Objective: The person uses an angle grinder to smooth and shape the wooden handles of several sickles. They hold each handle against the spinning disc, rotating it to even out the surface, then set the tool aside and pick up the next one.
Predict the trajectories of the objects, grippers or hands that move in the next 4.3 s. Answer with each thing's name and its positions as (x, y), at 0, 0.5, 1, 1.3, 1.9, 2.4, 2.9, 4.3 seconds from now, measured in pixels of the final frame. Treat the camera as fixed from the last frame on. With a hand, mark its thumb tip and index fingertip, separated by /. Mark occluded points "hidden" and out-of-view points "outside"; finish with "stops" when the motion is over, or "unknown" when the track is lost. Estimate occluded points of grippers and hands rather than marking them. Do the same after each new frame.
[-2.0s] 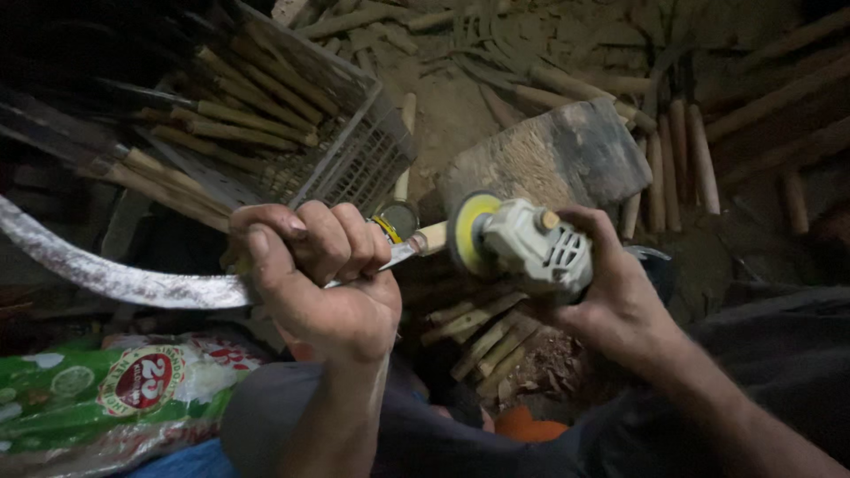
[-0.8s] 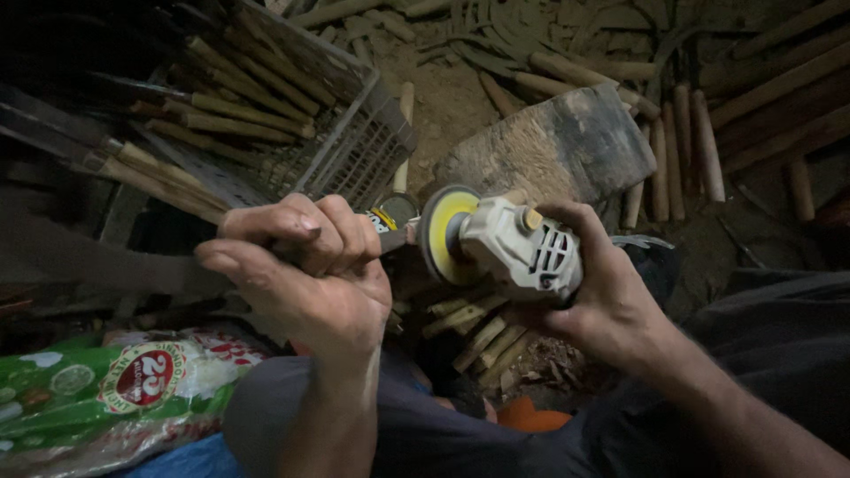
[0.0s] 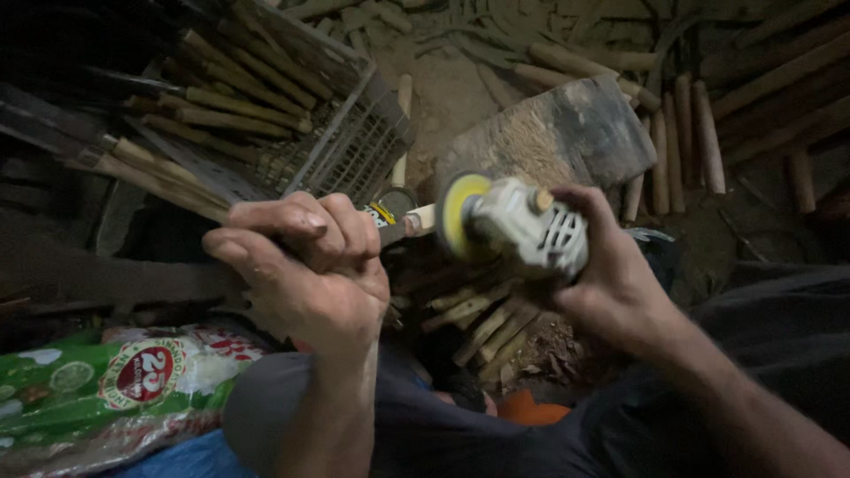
curved sickle with wooden handle: (390, 234) (386, 233) (393, 238) (393, 239) (373, 229) (386, 240) (385, 238) (396, 241)
white angle grinder with yellow disc: (526, 228) (532, 232) (526, 246) (531, 241) (542, 222) (533, 226) (549, 220) (522, 248)
left hand: (220, 242)/(309, 228) (192, 279)/(283, 242) (222, 291)/(292, 252) (222, 287)/(288, 251) (176, 266)/(272, 248) (231, 250)/(297, 270) (238, 241)/(297, 273) (258, 256)/(303, 275)
right hand: (511, 293)/(529, 194) (522, 305)/(545, 202) (520, 317)/(536, 210) (530, 313)/(541, 211) (526, 294)/(560, 191) (522, 296)/(548, 199) (531, 283)/(570, 192) (522, 324)/(537, 213)

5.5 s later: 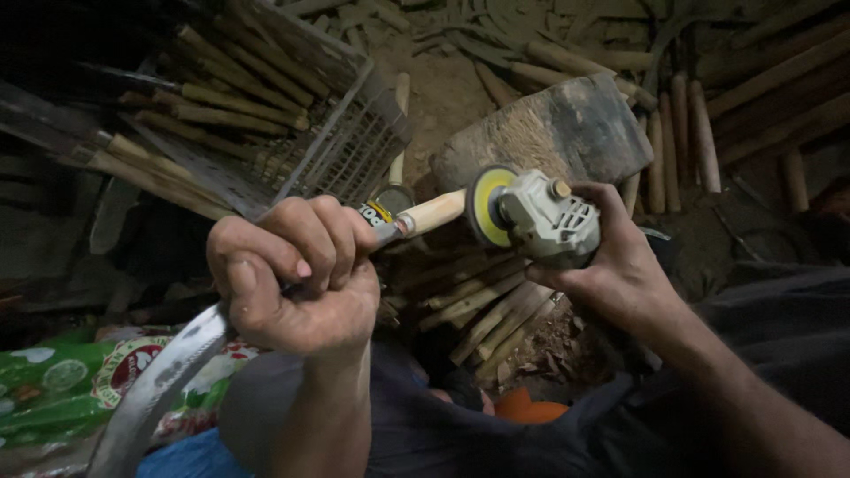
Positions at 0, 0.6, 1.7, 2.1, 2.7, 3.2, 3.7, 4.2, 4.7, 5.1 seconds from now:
curved sickle with wooden handle: (384, 234) (391, 237) (367, 210) (376, 221) (397, 226) (399, 236) stops
white angle grinder with yellow disc: (546, 218) (535, 228) (539, 211) (534, 211) (530, 234) (527, 241) (543, 233) (552, 224) stops
left hand: (241, 253)/(293, 266) (252, 265)/(309, 274) (170, 228)/(255, 225) (175, 253)/(278, 258) (209, 261)/(288, 249) (217, 262)/(302, 270) (226, 265)/(300, 266) (208, 238)/(295, 258) (208, 253)/(282, 242) (212, 242)/(283, 236)
right hand: (527, 278)/(567, 187) (525, 304)/(551, 195) (516, 276)/(555, 181) (511, 277)/(549, 176) (523, 304)/(546, 200) (522, 314)/(548, 205) (530, 306)/(560, 199) (540, 288)/(575, 191) stops

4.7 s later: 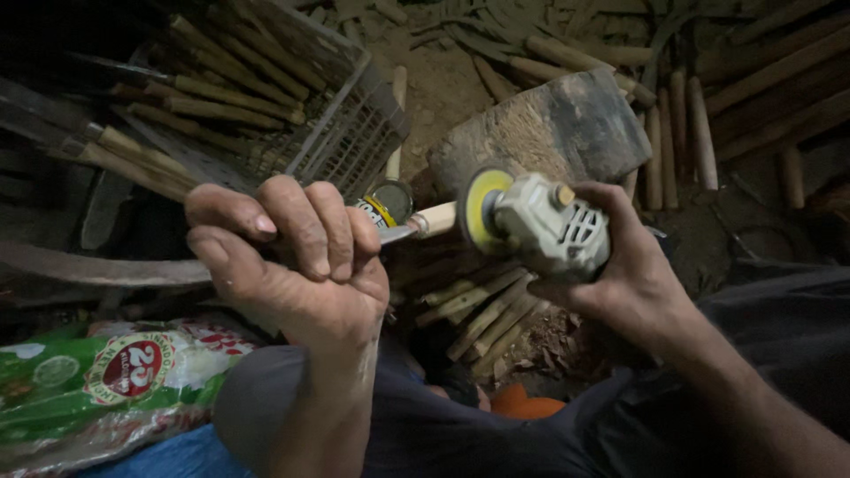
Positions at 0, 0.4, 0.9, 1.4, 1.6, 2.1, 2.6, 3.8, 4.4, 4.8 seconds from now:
curved sickle with wooden handle: (394, 234) (396, 236) (379, 224) (387, 231) (398, 238) (409, 242) (406, 243) (389, 236) (392, 237) (397, 237)
white angle grinder with yellow disc: (547, 224) (552, 223) (553, 210) (549, 214) (525, 240) (538, 239) (554, 224) (526, 236) (527, 241) (528, 247)
left hand: (200, 248)/(276, 237) (204, 237)/(277, 231) (187, 216)/(260, 220) (199, 219)/(269, 226) (219, 233)/(281, 231) (217, 275)/(282, 201) (184, 297)/(277, 217) (188, 256)/(237, 188) (183, 288)/(276, 220) (245, 291)/(308, 222)
right hand: (538, 295)/(566, 189) (538, 291)/(572, 191) (538, 273)/(579, 184) (530, 282)/(570, 179) (520, 312)/(543, 204) (589, 210)/(552, 206) (537, 296)/(573, 188) (521, 306)/(538, 203) (531, 304)/(534, 207) (522, 322)/(541, 207)

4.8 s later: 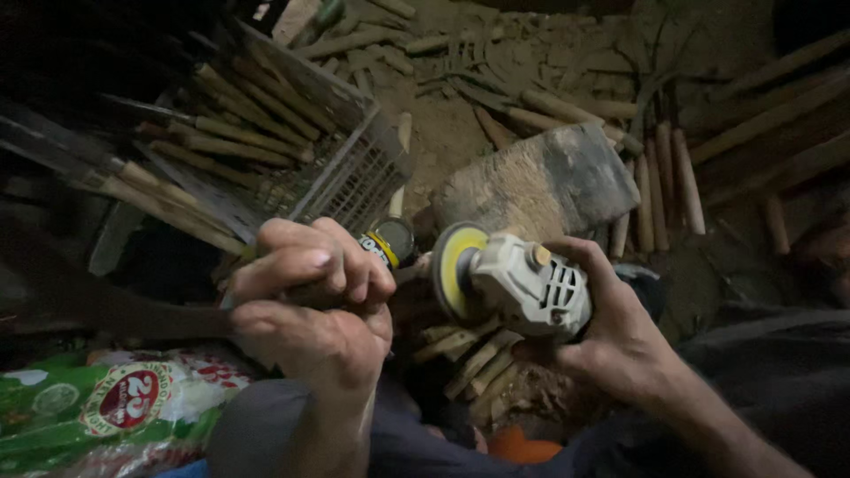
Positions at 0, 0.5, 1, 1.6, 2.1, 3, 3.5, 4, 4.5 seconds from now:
curved sickle with wooden handle: (404, 275) (401, 276) (401, 273) (389, 269) (390, 272) (390, 278) (398, 277) (385, 265) (392, 265)
white angle grinder with yellow disc: (526, 285) (535, 266) (543, 267) (520, 275) (517, 278) (518, 285) (531, 276) (542, 261) (539, 268)
left hand: (261, 322)/(320, 258) (294, 298)/(304, 258) (289, 286)/(317, 262) (256, 253)/(287, 265) (260, 247)/(292, 271) (234, 278)/(260, 259) (230, 290)/(260, 257) (187, 289)/(288, 283) (172, 281)/(305, 261)
right hand: (520, 359)/(538, 247) (525, 338)/(550, 232) (531, 335)/(558, 233) (514, 346)/(534, 245) (515, 346)/(525, 251) (515, 353)/(534, 247) (521, 347)/(541, 243) (527, 325)/(563, 233) (523, 342)/(555, 230)

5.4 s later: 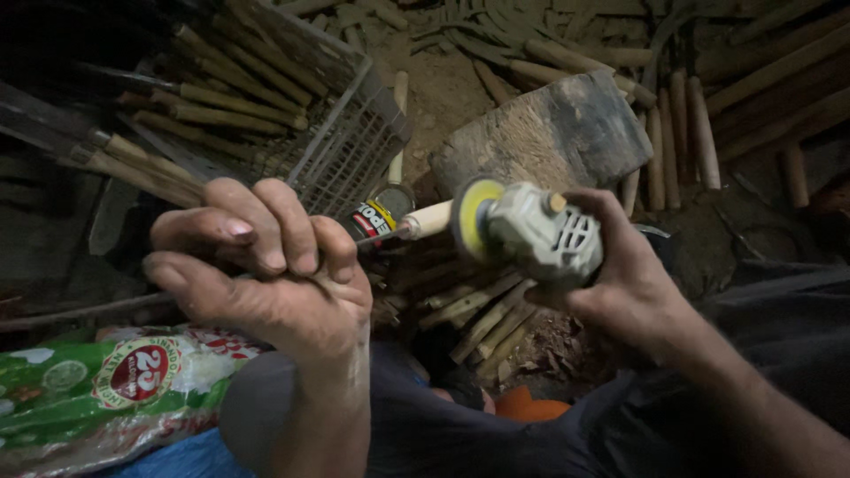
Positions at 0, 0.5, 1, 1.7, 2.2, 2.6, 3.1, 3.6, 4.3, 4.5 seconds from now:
curved sickle with wooden handle: (377, 239) (384, 241) (390, 248) (379, 241) (373, 238) (373, 241) (367, 230) (357, 225) (356, 230) (351, 225)
white angle grinder with yellow disc: (541, 234) (532, 241) (530, 260) (552, 220) (550, 218) (549, 216) (547, 214) (539, 214) (500, 233) (532, 213)
left hand: (169, 270)/(251, 240) (187, 277)/(254, 244) (190, 291)/(263, 243) (165, 246)/(248, 226) (181, 223)/(248, 221) (187, 233)/(246, 225) (153, 236)/(237, 220) (143, 244)/(235, 226) (143, 256)/(240, 237) (141, 243)/(237, 229)
right hand: (533, 302)/(554, 198) (527, 321)/(545, 205) (530, 335)/(545, 221) (536, 285)/(571, 186) (533, 280)/(571, 180) (530, 280)/(565, 182) (531, 282)/(565, 182) (520, 273)/(553, 181) (500, 306)/(512, 199) (519, 281)/(549, 185)

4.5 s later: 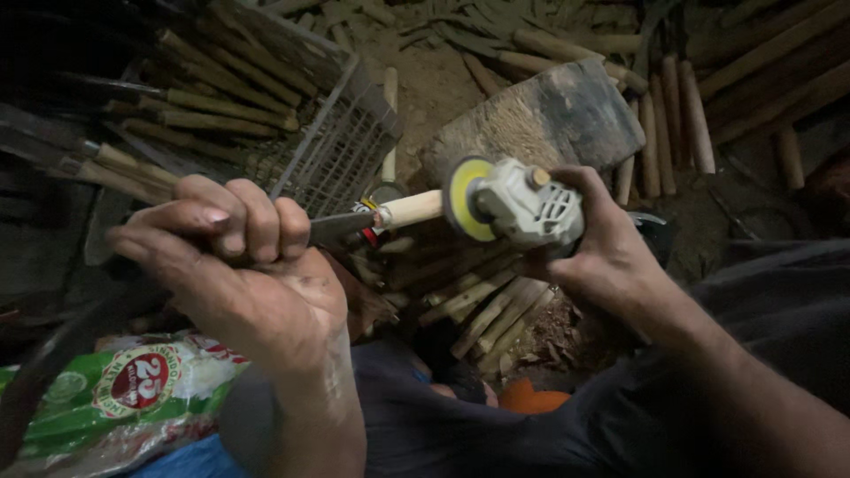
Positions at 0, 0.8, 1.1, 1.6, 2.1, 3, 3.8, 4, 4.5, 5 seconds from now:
curved sickle with wooden handle: (341, 226) (360, 234) (353, 227) (343, 232) (330, 210) (344, 217) (349, 229) (354, 231) (359, 240) (353, 237)
white angle grinder with yellow disc: (526, 206) (507, 219) (526, 205) (516, 210) (512, 206) (511, 201) (523, 202) (496, 223) (501, 221) (504, 215)
left hand: (128, 253)/(226, 235) (143, 279)/(244, 261) (158, 249)/(228, 231) (159, 246)/(202, 225) (189, 221)/(178, 183) (204, 247)/(204, 210) (184, 271)/(208, 218) (142, 285)/(214, 224) (99, 327)/(233, 232) (101, 323)/(229, 235)
right hand: (516, 275)/(542, 177) (513, 306)/(527, 197) (513, 281)/(539, 173) (512, 282)/(531, 183) (517, 233)/(518, 176) (494, 273)/(507, 174) (507, 273)/(535, 164) (504, 304)/(510, 191) (507, 301)/(517, 190) (504, 296)/(518, 185)

